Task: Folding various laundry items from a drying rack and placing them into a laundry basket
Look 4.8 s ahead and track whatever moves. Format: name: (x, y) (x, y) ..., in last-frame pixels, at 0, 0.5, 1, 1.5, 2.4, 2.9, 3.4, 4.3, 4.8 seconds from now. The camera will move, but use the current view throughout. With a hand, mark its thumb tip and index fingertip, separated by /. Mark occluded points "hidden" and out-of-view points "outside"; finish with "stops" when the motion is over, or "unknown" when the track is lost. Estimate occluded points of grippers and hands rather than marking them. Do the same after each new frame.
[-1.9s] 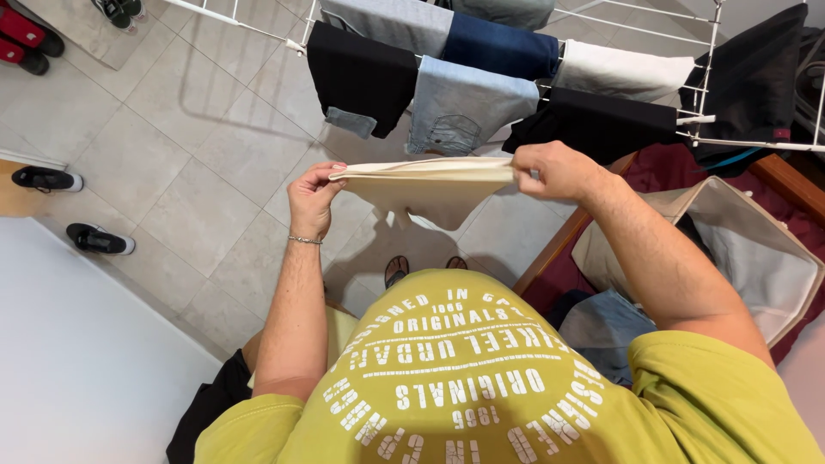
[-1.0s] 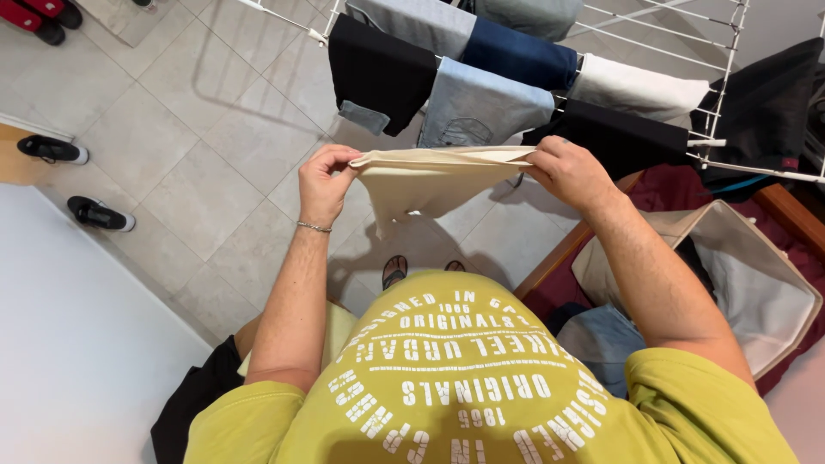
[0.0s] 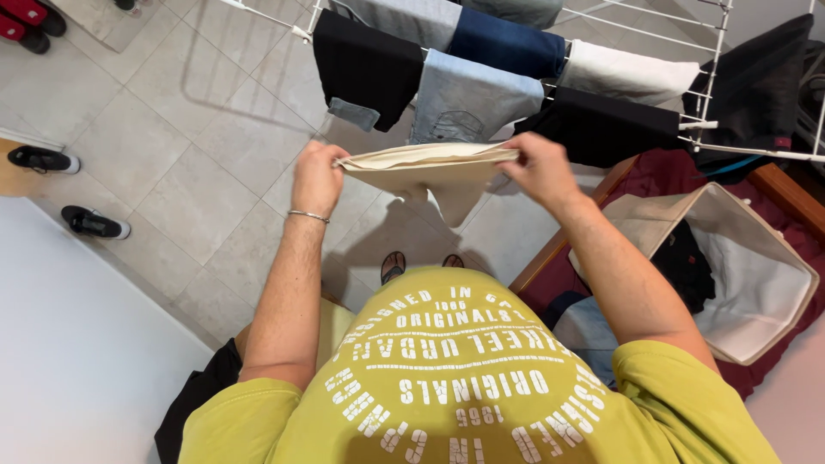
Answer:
cream garment: (432, 173) (425, 171) (432, 155) (450, 112) outside outside outside outside outside
left hand: (337, 165)/(348, 160) (351, 150)/(350, 146) (366, 130)/(374, 126) (464, 125)/(450, 74) outside outside outside outside outside
right hand: (497, 164)/(500, 146) (517, 150)/(514, 142) (519, 127)/(510, 119) (458, 106)/(454, 97) outside outside outside outside outside

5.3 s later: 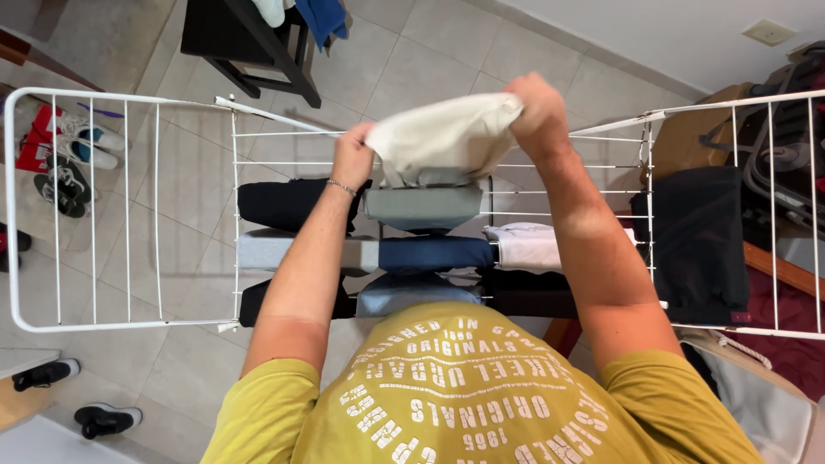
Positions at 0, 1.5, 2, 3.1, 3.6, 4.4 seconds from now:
cream garment: (441, 133) (427, 160) (437, 170) (340, 158) (311, 157) (302, 159)
left hand: (377, 140)/(387, 127) (369, 154)/(370, 156) (375, 169)/(372, 176) (270, 155)/(269, 155) (237, 158)/(241, 151) (267, 180)/(274, 180)
right hand: (508, 107)/(506, 109) (481, 166)/(487, 168) (515, 163)/(508, 166) (403, 160)/(404, 157) (377, 167)/(368, 160) (359, 187)/(360, 170)

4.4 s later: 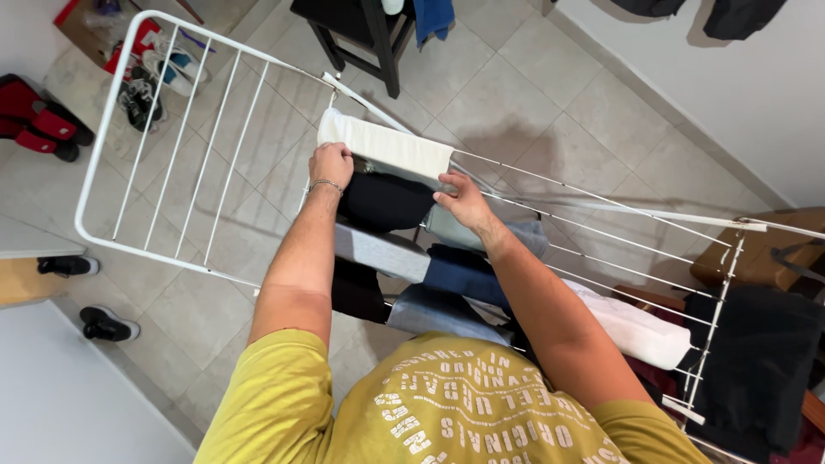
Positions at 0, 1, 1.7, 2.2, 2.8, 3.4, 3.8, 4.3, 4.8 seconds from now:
cream garment: (387, 147) (401, 146) outside stops
black garment: outside outside outside outside outside (648, 433) (677, 432) outside outside
left hand: (345, 155)/(351, 158) (345, 137)/(343, 134) (409, 169)/(394, 153) (549, 332)/(556, 308) (574, 421)/(581, 419) (625, 462)/(628, 459) outside outside/(632, 459) (573, 448)/(587, 436)
right hand: (435, 193)/(439, 176) (462, 212)/(464, 190) (545, 276)/(547, 253) (564, 355)/(583, 323) (575, 451)/(591, 430) (615, 416)/(618, 411) (644, 417)/(651, 414) outside outside

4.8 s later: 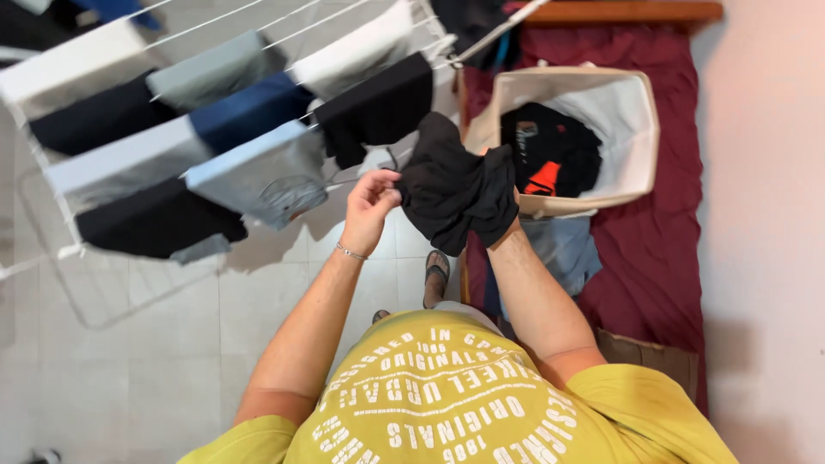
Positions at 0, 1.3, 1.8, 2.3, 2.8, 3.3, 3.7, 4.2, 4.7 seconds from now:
black garment: (454, 184) (343, 176) (382, 212) (381, 185) (319, 202) (327, 209) (351, 217) (345, 230) (337, 212)
left hand: (398, 193)/(395, 175) (297, 217)/(287, 200) (384, 194)/(375, 184) (345, 279)/(337, 282) (340, 184)/(325, 170) (333, 181)/(335, 177) (342, 186)/(334, 178) (342, 178)/(348, 175) (330, 184)/(340, 183)
right hand: (486, 154)/(478, 138) (372, 99)/(355, 98) (357, 156)/(342, 160) (483, 14)/(471, 8) (345, 211)/(329, 179) (343, 196)/(345, 188) (342, 186)/(343, 196) (342, 199)/(366, 215) (349, 176)/(351, 177)

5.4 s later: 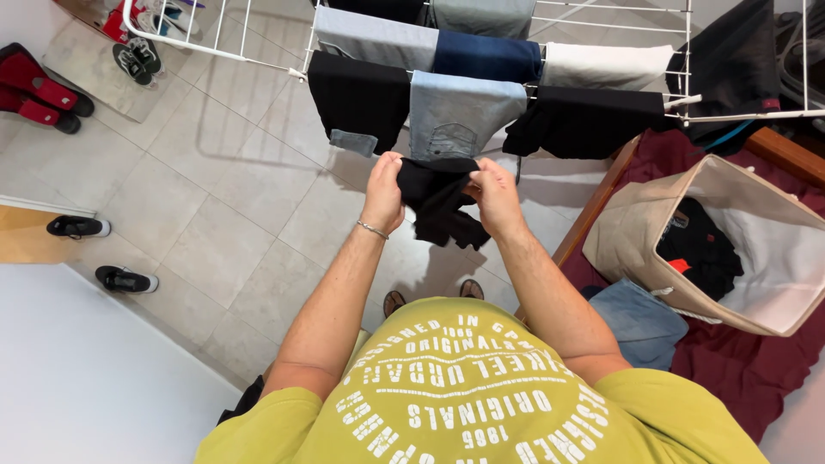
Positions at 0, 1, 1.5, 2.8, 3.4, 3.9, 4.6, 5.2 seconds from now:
black garment: (438, 196) (432, 213) (426, 212) (436, 210) (436, 214) (436, 210) (428, 208) (441, 223)
left hand: (398, 162)/(401, 164) (424, 209)/(413, 196) (424, 181)/(426, 182) (428, 208)/(417, 194) (433, 221)/(424, 209) (432, 196)/(440, 198) (434, 192)/(440, 175) (459, 187)/(447, 178)
right hand: (472, 172)/(469, 174) (469, 186)/(459, 170) (445, 196)/(447, 177) (460, 192)/(455, 184) (456, 192)/(458, 180) (460, 189)/(469, 164) (424, 245)/(427, 202) (444, 241)/(461, 236)

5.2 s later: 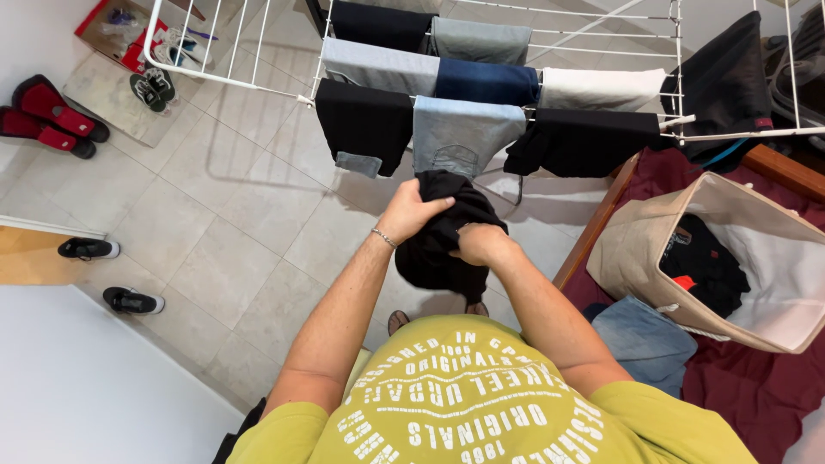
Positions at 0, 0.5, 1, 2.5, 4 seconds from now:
black garment: (445, 232) (444, 229) (424, 200) (432, 197) (424, 231)
left hand: (461, 197)/(450, 188) (449, 235)/(428, 190) (376, 190)/(361, 168) (357, 180)/(370, 168) (426, 216)/(411, 230)
right hand: (449, 250)/(466, 245) (454, 184)/(456, 205) (499, 178)/(476, 177) (488, 175)/(493, 160) (452, 189)/(463, 169)

